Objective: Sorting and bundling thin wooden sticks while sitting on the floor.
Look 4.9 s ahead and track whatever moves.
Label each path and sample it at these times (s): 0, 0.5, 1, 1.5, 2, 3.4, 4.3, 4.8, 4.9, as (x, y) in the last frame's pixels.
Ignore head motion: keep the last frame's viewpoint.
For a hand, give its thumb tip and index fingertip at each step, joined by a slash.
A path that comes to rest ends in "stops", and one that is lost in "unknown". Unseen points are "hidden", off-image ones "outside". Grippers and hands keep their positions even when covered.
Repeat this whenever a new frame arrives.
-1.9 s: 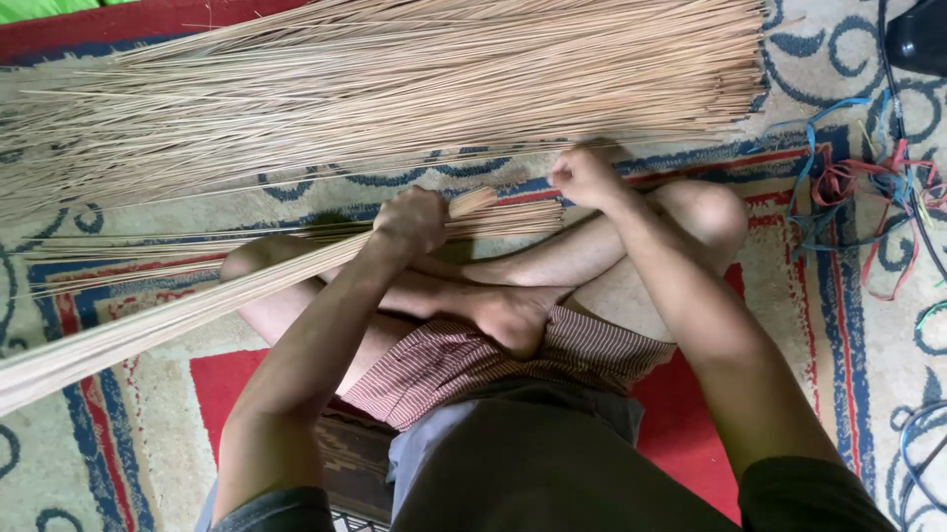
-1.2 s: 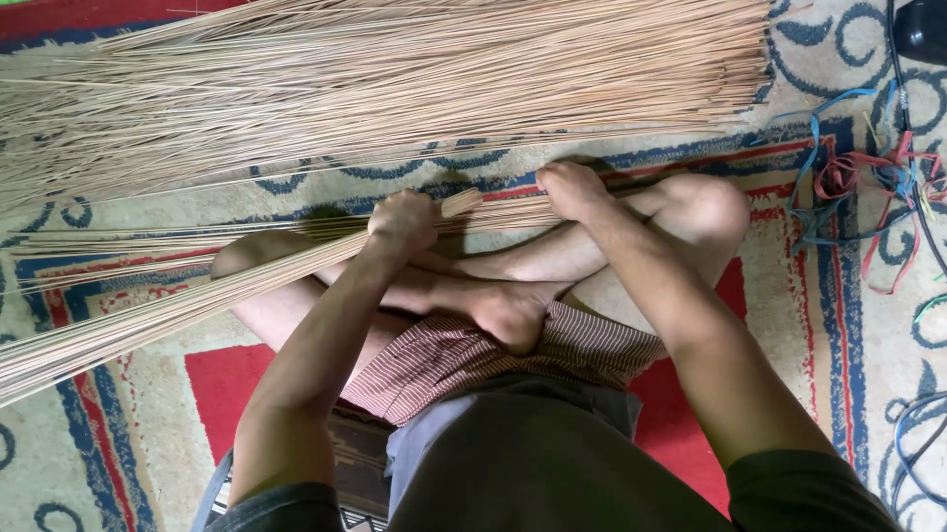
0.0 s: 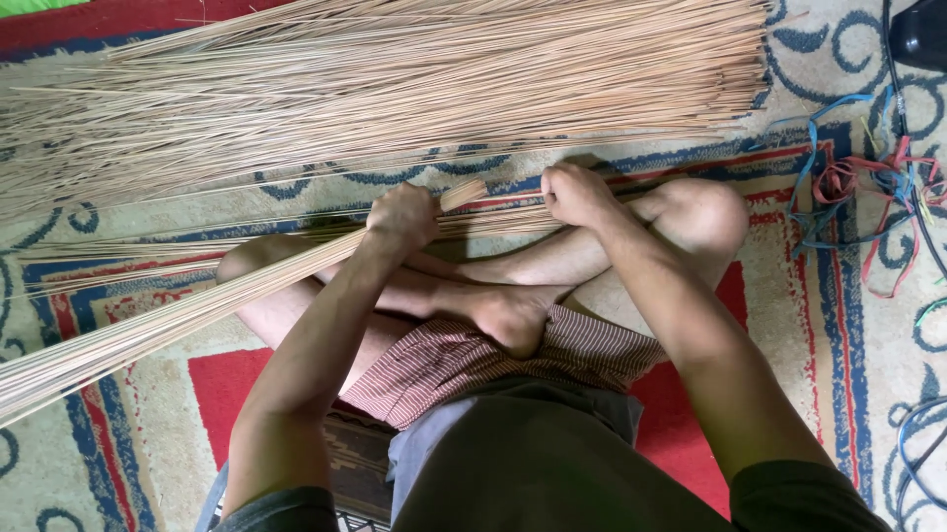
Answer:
bundle of thin wooden sticks: (237, 293) (235, 273) (210, 303) (207, 354) (219, 391) (229, 378) (253, 293) (251, 274) (251, 267)
thin wooden stick: hidden (265, 191) (388, 242) (357, 323) (400, 268) hidden hidden hidden hidden
left hand: (431, 232)/(415, 225) (444, 203)/(440, 202) (469, 205)/(453, 217) (487, 187)/(462, 205) (505, 203)/(465, 211) (495, 207)/(469, 211) (514, 245)/(490, 254) (508, 258)/(485, 258) (507, 260)/(485, 259)
right hand: (550, 200)/(547, 193) (542, 184)/(541, 171) (541, 160)/(550, 140) (534, 174)/(546, 153) (529, 170)/(542, 153) (517, 161)/(529, 145) (614, 125)/(531, 121) (622, 117)/(536, 110) (606, 123)/(524, 124)

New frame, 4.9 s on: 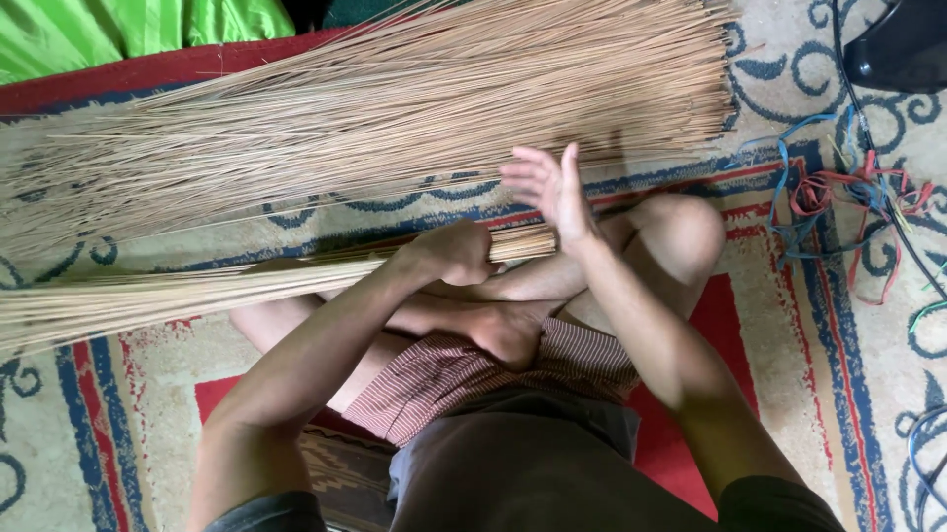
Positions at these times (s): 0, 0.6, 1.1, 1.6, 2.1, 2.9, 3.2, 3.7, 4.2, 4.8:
bundle of thin wooden sticks: (259, 285) (254, 262) (260, 285) (256, 226) (260, 245) (263, 252) (255, 232) (258, 261) (260, 264) (258, 256)
left hand: (499, 274)/(479, 275) (473, 260)/(463, 267) (497, 261)/(477, 269) (471, 220)/(469, 224) (471, 236)/(464, 230) (475, 236)/(470, 238) (475, 240)/(469, 234) (476, 248)/(472, 246) (481, 237)/(467, 239) (485, 238)/(467, 227)
right hand: (582, 144)/(510, 149) (510, 284)/(507, 252) (520, 209)/(512, 205) (510, 238)/(526, 224) (513, 224)/(511, 203) (514, 234)/(519, 216) (514, 237)/(525, 224) (517, 241)/(528, 228) (530, 212)/(522, 194) (522, 230)/(524, 217)

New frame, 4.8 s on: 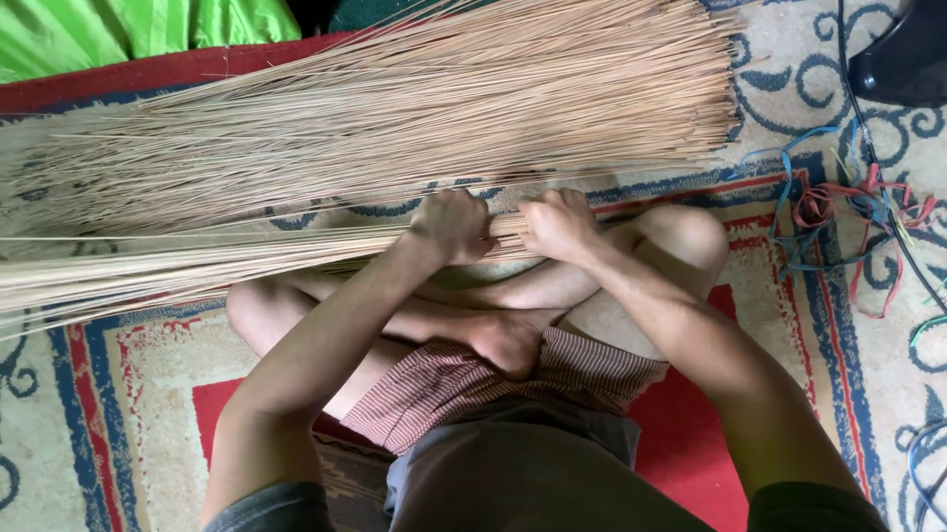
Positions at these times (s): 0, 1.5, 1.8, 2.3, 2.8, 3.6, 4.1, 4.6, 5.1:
bundle of thin wooden sticks: (259, 259) (253, 282) (258, 284) (260, 290) (255, 316) (252, 322) (254, 320) (256, 297) (237, 299)
thin wooden stick: hidden hidden hidden hidden hidden hidden (284, 252) (271, 259) (267, 263)
left hand: (487, 245)/(469, 233) (488, 257)/(471, 237) (487, 248)/(480, 247) (474, 259)/(469, 265) (435, 260)/(430, 266) (424, 262)/(422, 267) (438, 245)/(428, 247) (474, 221)/(453, 228) (466, 222)/(450, 225)
right hand: (524, 236)/(526, 224) (523, 238)/(527, 220) (533, 223)/(527, 202) (598, 142)/(539, 148) (544, 219)/(540, 214) (548, 241)/(547, 235) (530, 222)/(524, 220) (526, 213)/(524, 203) (520, 202)/(518, 188)

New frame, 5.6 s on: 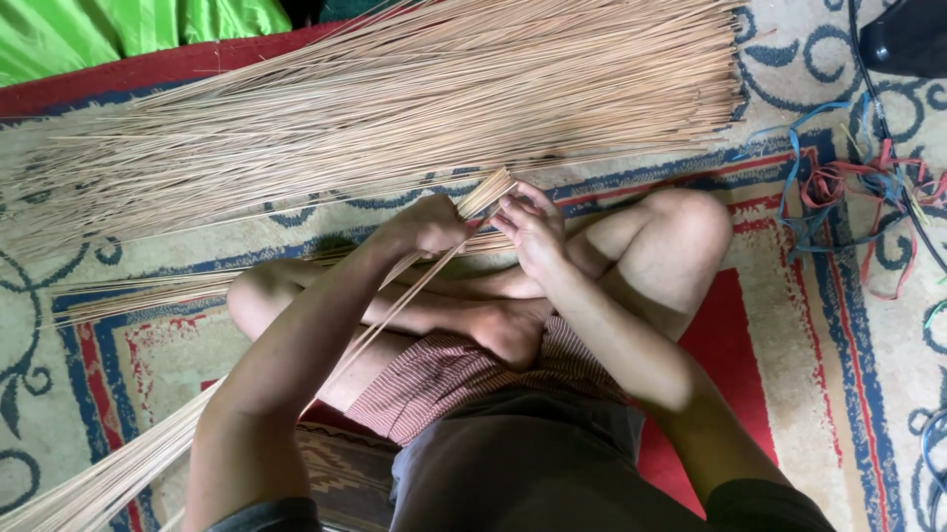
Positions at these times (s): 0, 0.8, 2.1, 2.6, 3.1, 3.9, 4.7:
bundle of thin wooden sticks: (204, 411) (218, 425) (262, 324) (260, 280) (261, 273) (249, 237) (250, 249)
left hand: (472, 231)/(457, 251) (496, 214)/(461, 241) (493, 244)/(475, 250) (482, 252)/(471, 254) (488, 254)/(476, 257) (478, 247)/(464, 242) (490, 231)/(479, 222)
right hand: (504, 199)/(514, 181) (514, 190)/(527, 174) (628, 117)/(574, 119) (604, 125)/(541, 127) (588, 129)/(517, 140) (510, 245)/(515, 233) (520, 224)/(526, 212)

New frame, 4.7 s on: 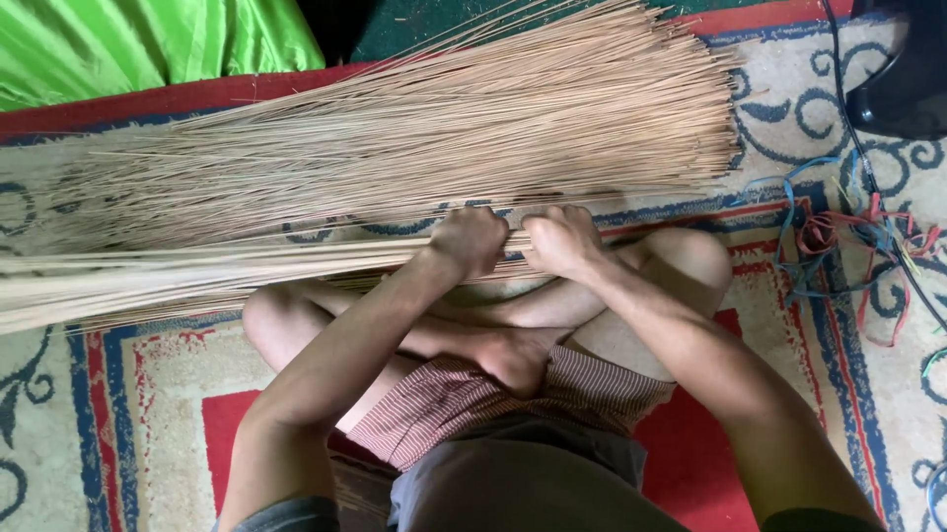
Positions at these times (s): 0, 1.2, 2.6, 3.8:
bundle of thin wooden sticks: (266, 267) (263, 264) (272, 305) (265, 255)
left hand: (498, 259)/(487, 250) (491, 263)/(482, 264) (503, 271)/(482, 279) (476, 248)/(473, 251)

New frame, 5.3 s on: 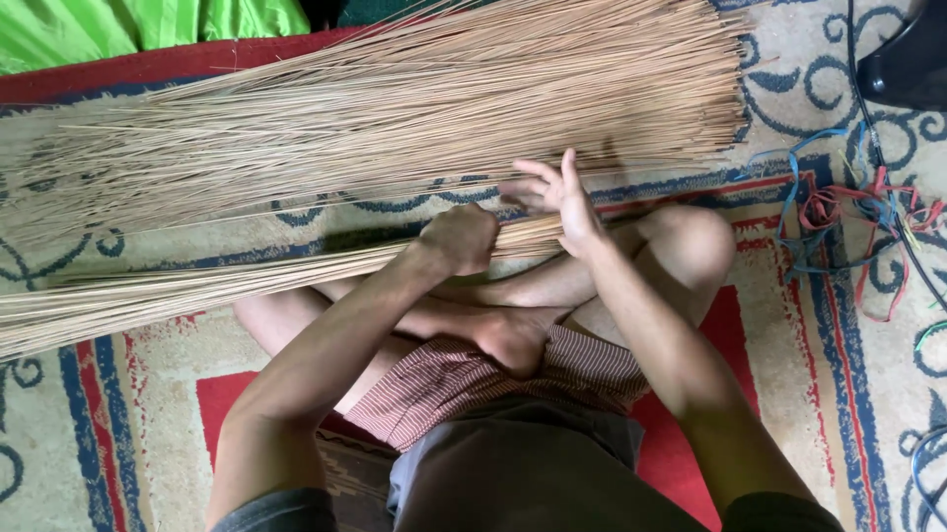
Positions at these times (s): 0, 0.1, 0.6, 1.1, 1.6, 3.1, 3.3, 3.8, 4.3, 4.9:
bundle of thin wooden sticks: (266, 276) (258, 279) (263, 311) (268, 323) (264, 323) (261, 316) (267, 315) (227, 321) (262, 360) (260, 362)
thin wooden stick: hidden hidden hidden hidden hidden (331, 204) (328, 217) (353, 327) (420, 266) hidden
left hand: (479, 255)/(479, 258) (465, 257)/(466, 259) (439, 252)/(434, 256) (424, 252)/(423, 248) (428, 258)/(423, 256) (433, 247)/(429, 241) (442, 236)/(431, 236) (481, 188)/(455, 201) (502, 214)/(472, 226) (506, 227)/(474, 219)
right hand: (578, 149)/(513, 163) (617, 133)/(547, 138) (546, 219)/(546, 212) (555, 240)/(549, 233) (553, 241)/(552, 235) (569, 173)/(575, 163) (566, 173)/(572, 161) (555, 171)/(560, 154) (544, 189)/(552, 174) (530, 185)/(540, 169)

